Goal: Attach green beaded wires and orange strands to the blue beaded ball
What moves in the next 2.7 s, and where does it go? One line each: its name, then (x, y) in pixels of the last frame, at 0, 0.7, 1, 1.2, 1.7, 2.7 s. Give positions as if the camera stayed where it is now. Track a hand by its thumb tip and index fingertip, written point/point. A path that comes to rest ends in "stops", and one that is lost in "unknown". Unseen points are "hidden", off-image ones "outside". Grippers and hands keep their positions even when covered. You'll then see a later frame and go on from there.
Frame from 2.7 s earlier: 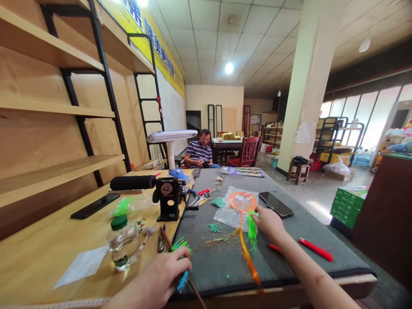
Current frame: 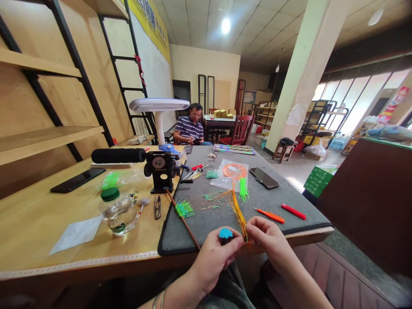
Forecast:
blue beaded ball: (225, 234) (232, 243) (227, 237) (224, 236) (230, 274) (229, 274)
red lighter: (294, 211) (294, 211) (291, 205) (294, 220) (260, 308) (252, 302)
single thin green wire: (246, 236) (248, 238) (241, 232) (236, 231) (244, 257) (240, 257)
left hand: (247, 237)/(241, 242) (255, 250)/(246, 253) (249, 241)/(240, 245) (245, 238)/(238, 242) (250, 279)/(245, 281) (250, 280)/(244, 284)
right hand: (245, 223)/(250, 233) (278, 217)/(277, 217) (293, 207)/(291, 210) (288, 222)/(281, 222) (262, 282)/outside (250, 277)/outside

